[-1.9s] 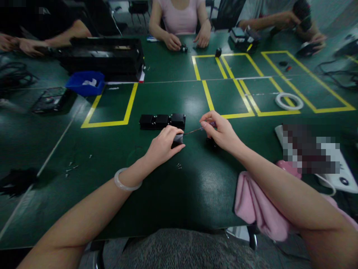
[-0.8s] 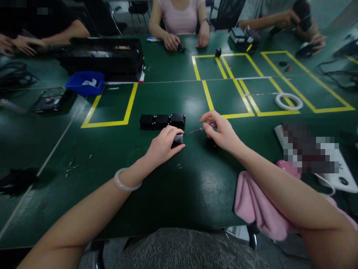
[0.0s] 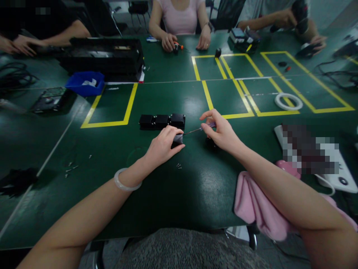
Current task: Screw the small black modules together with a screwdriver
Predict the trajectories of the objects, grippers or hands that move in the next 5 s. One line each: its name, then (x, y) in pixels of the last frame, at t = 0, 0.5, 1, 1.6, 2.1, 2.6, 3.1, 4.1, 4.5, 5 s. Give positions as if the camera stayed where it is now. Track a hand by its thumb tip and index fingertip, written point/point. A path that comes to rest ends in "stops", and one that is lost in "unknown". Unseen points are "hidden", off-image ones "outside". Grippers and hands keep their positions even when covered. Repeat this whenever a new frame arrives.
right hand: (201, 126)/(201, 121) (200, 124)/(202, 125) (198, 124)/(202, 127) (200, 123)/(203, 124) (201, 121)/(203, 125) (200, 122)/(203, 126) stops

